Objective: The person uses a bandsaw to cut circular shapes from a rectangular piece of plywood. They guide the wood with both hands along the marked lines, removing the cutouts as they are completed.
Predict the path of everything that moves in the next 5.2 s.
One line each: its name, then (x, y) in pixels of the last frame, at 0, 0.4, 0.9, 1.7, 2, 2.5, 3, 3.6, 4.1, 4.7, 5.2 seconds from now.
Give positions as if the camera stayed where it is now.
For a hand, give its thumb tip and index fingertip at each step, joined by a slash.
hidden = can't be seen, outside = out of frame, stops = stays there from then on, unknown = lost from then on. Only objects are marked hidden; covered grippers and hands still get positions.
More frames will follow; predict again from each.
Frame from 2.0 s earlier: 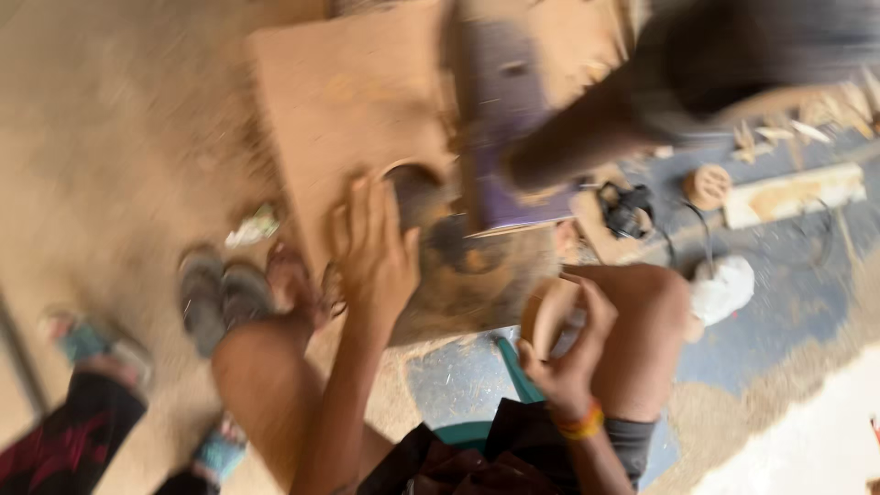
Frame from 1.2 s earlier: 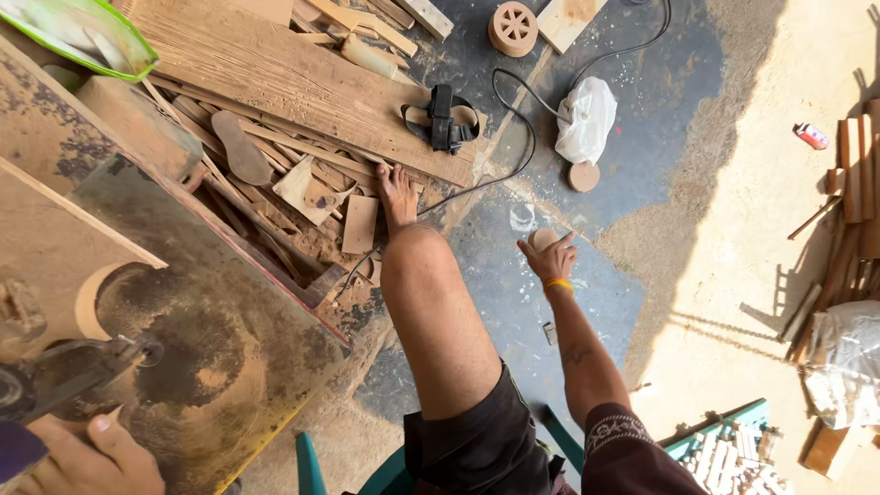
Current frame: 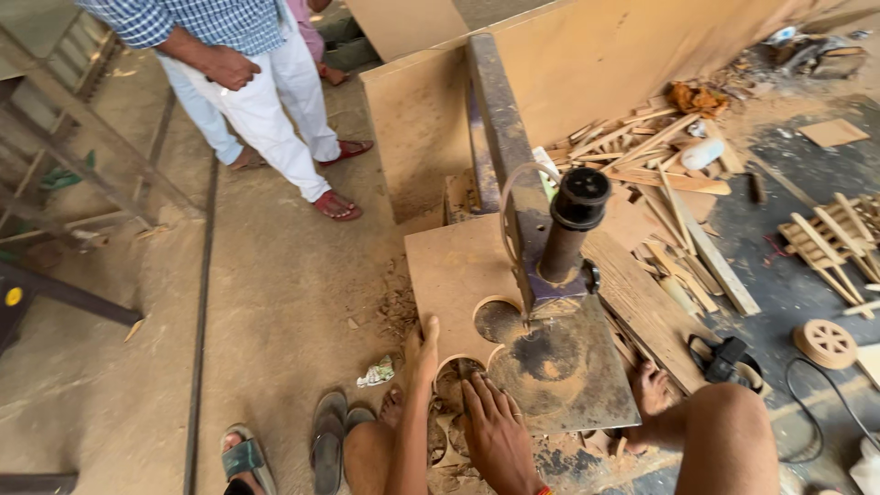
plywood board with circular cutouts: (465, 282) (397, 315) (414, 306) (452, 248) (445, 248) (437, 233) (447, 199) (448, 184) stops
left hand: (434, 309)/(433, 316) (410, 384)/(392, 380) (343, 321)/(337, 324) (410, 266)/(382, 273) (407, 280)/(382, 287) (473, 262)/(452, 240) (467, 232)/(461, 210) (470, 217)/(464, 192) stops
right hand: (461, 413)/(468, 375) (408, 424)/(412, 391) (459, 402)/(456, 370) (526, 302)/(521, 275) (533, 294)/(523, 266) (512, 311)/(508, 284) (508, 253)/(512, 225) (506, 240)/(505, 218) (500, 242)/(500, 222) (491, 245)/(490, 227) (490, 250)/(489, 235)

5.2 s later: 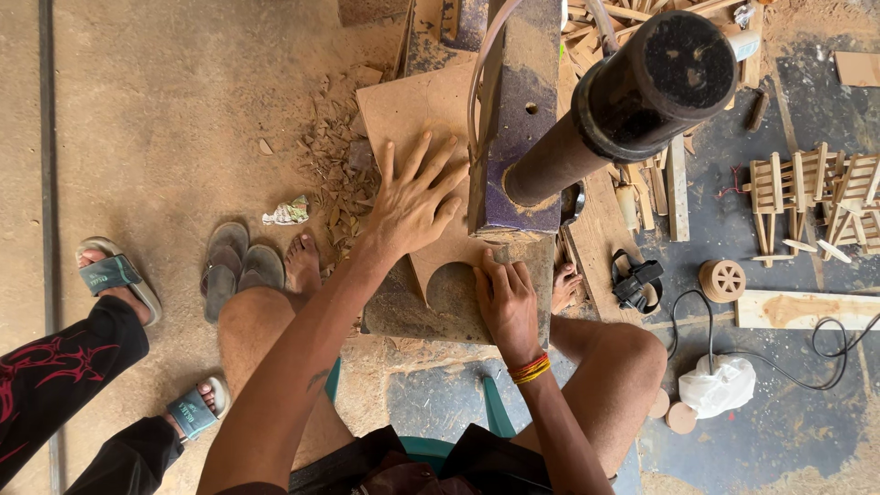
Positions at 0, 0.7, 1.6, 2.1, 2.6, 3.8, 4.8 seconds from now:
plywood board with circular cutouts: (448, 148) (446, 149) (436, 147) (419, 147) (417, 141) (405, 145) (405, 145)
left hand: (457, 201)/(465, 166) (454, 195)/(463, 164) (446, 187)/(454, 159) (415, 76)/(380, 58) (388, 48)/(373, 90) (357, 60)/(350, 103) (353, 56)/(345, 92)
right hand: (480, 270)/(487, 251) (469, 269)/(475, 252) (461, 264)/(467, 245) (449, 262)/(454, 247) stops

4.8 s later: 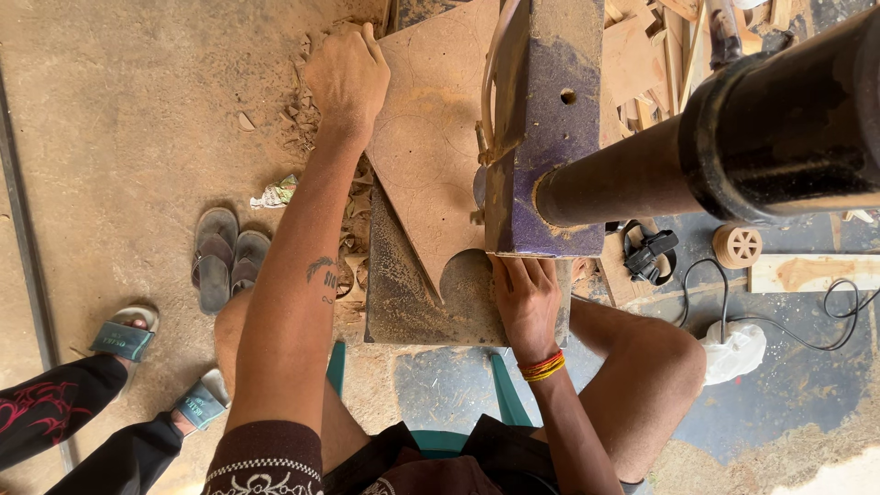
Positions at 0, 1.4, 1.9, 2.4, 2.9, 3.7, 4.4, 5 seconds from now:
plywood board with circular cutouts: (443, 128) (440, 134) (437, 136) (432, 135) (429, 133) (426, 132) (419, 131) (415, 131)
left hand: (373, 14)/(363, 61) (384, 68)/(350, 28) (445, 311)/(462, 203) (437, 312)/(466, 209) (441, 311)/(464, 205) (450, 308)/(464, 200) (460, 307)/(463, 199) (465, 305)/(461, 199)
right hand: (498, 261)/(499, 249) (506, 262)/(513, 256) (506, 268)/(512, 260) (511, 268)/(512, 259) (517, 263)/(517, 256) (524, 260)/(522, 248) (524, 252)/(522, 240) (523, 244)/(523, 227)

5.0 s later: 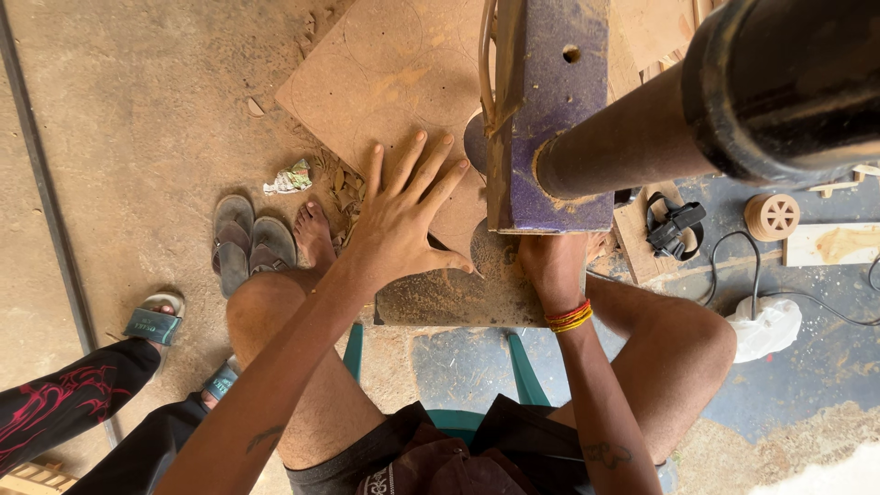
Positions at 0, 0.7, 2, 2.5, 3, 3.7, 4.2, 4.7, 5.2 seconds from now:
plywood board with circular cutouts: (410, 99) (405, 97) (397, 123) (396, 124) (389, 129) (385, 144) (379, 145) stops
left hand: (469, 279)/(461, 169) (476, 286)/(457, 177) (485, 308)/(460, 197) (490, 304)/(461, 195) (494, 303)/(457, 198) (501, 303)/(453, 206) (506, 302)/(452, 207) (508, 301)/(448, 211) (506, 298)/(448, 204)
right hand: (529, 214)/(528, 197) (540, 224)/(536, 204) (537, 230)/(539, 209) (534, 228)/(536, 209) (534, 222)/(535, 195) (526, 224)/(529, 197) (530, 223)/(527, 194) (527, 227)/(525, 193) (521, 235)/(524, 199)

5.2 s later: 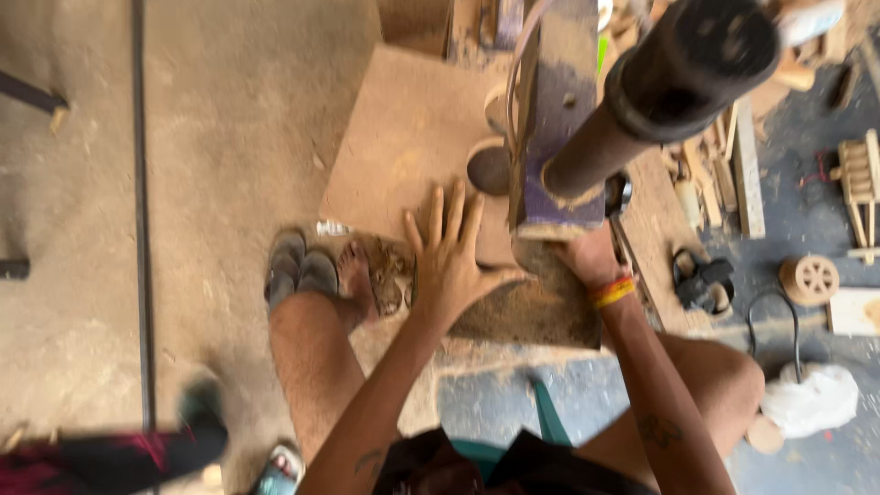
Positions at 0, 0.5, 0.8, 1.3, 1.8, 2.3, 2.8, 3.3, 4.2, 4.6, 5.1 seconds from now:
plywood board with circular cutouts: (419, 151) (423, 148) (420, 148) (418, 153) (410, 168) (419, 188) (392, 248) (386, 266) (396, 266) (403, 254) (407, 237)
left hand: (524, 283)/(476, 196) (525, 283)/(479, 195) (527, 280)/(479, 195) (527, 279)/(475, 196) (525, 285)/(469, 205) (371, 219)/(309, 197) (370, 291)/(310, 300) (508, 338)/(490, 250) (499, 327)/(497, 249) (509, 326)/(506, 243) (510, 315)/(511, 232)
right hand: (540, 237)/(542, 201) (551, 229)/(548, 197) (549, 226)/(548, 199) (548, 227)/(545, 198) (584, 238)/(595, 226) (544, 302)/(541, 285) (556, 290)/(557, 277) (569, 294)/(566, 284) (570, 308)/(570, 295) (577, 299)/(574, 287) (586, 294)/(582, 276)

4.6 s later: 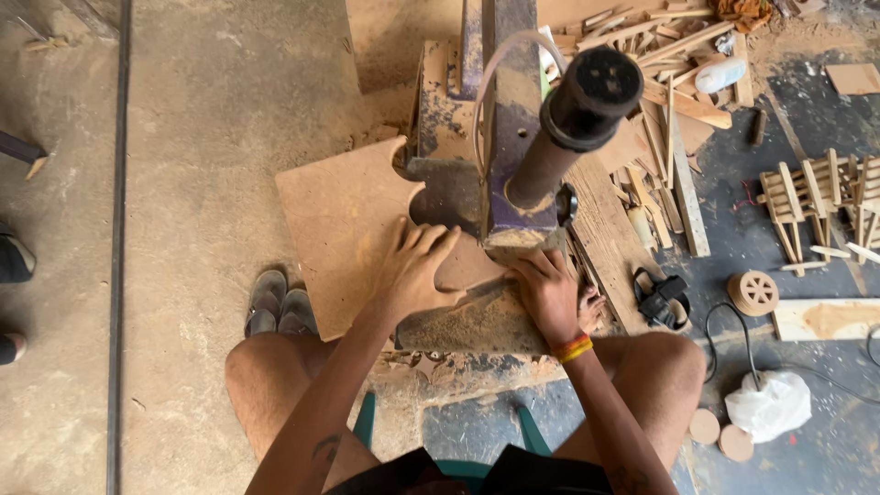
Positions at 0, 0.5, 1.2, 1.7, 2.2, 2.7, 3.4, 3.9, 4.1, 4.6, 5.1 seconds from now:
plywood board with circular cutouts: (369, 241) (372, 227) (373, 227) (376, 218) (381, 211) stops
left hand: (462, 300)/(454, 228) (462, 291)/(458, 220) (469, 286)/(461, 216) (468, 287)/(466, 214) (466, 284)/(467, 213) (466, 284)/(468, 212) (465, 280)/(469, 209) (464, 279)/(467, 210) (464, 280)/(467, 211) (465, 282)/(470, 213) (463, 277)/(474, 215)
right hand: (515, 273)/(512, 261) (522, 267)/(516, 251) (522, 261)/(517, 246) (521, 260)/(520, 246) (520, 257)/(520, 245) (520, 256)/(521, 245) (521, 255)/(520, 243) (512, 256)/(517, 242) (512, 262)/(518, 246) (514, 262)/(521, 250) (514, 255)/(525, 243)

